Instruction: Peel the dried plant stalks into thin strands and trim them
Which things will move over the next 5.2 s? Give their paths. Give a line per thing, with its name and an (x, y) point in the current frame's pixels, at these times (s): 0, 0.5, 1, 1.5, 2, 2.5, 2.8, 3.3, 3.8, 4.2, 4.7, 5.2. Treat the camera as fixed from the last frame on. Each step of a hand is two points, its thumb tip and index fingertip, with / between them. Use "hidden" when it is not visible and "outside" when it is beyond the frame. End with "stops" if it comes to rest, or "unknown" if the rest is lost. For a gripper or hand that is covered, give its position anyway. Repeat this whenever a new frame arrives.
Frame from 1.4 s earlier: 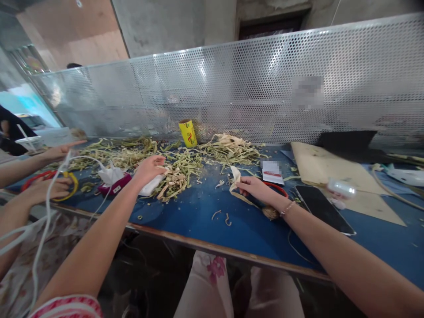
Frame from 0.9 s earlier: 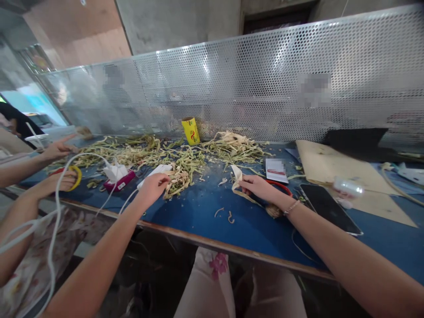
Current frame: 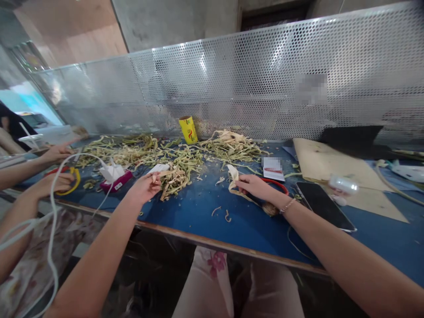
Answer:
short dried stalk strip: hidden (167, 186) (158, 192) (158, 193) (154, 200) (138, 220) (156, 214) (204, 139) hidden hidden hidden hidden
left hand: (160, 178)/(158, 175) (172, 184)/(165, 187) (164, 186)/(162, 190) (167, 186)/(166, 190) (165, 192)/(165, 193) (139, 223)/(141, 226) (159, 214)/(154, 223) (197, 148)/(202, 141) (166, 173)/(168, 173) (159, 166)/(160, 160) (160, 162)/(158, 159) (188, 170)/(189, 167)

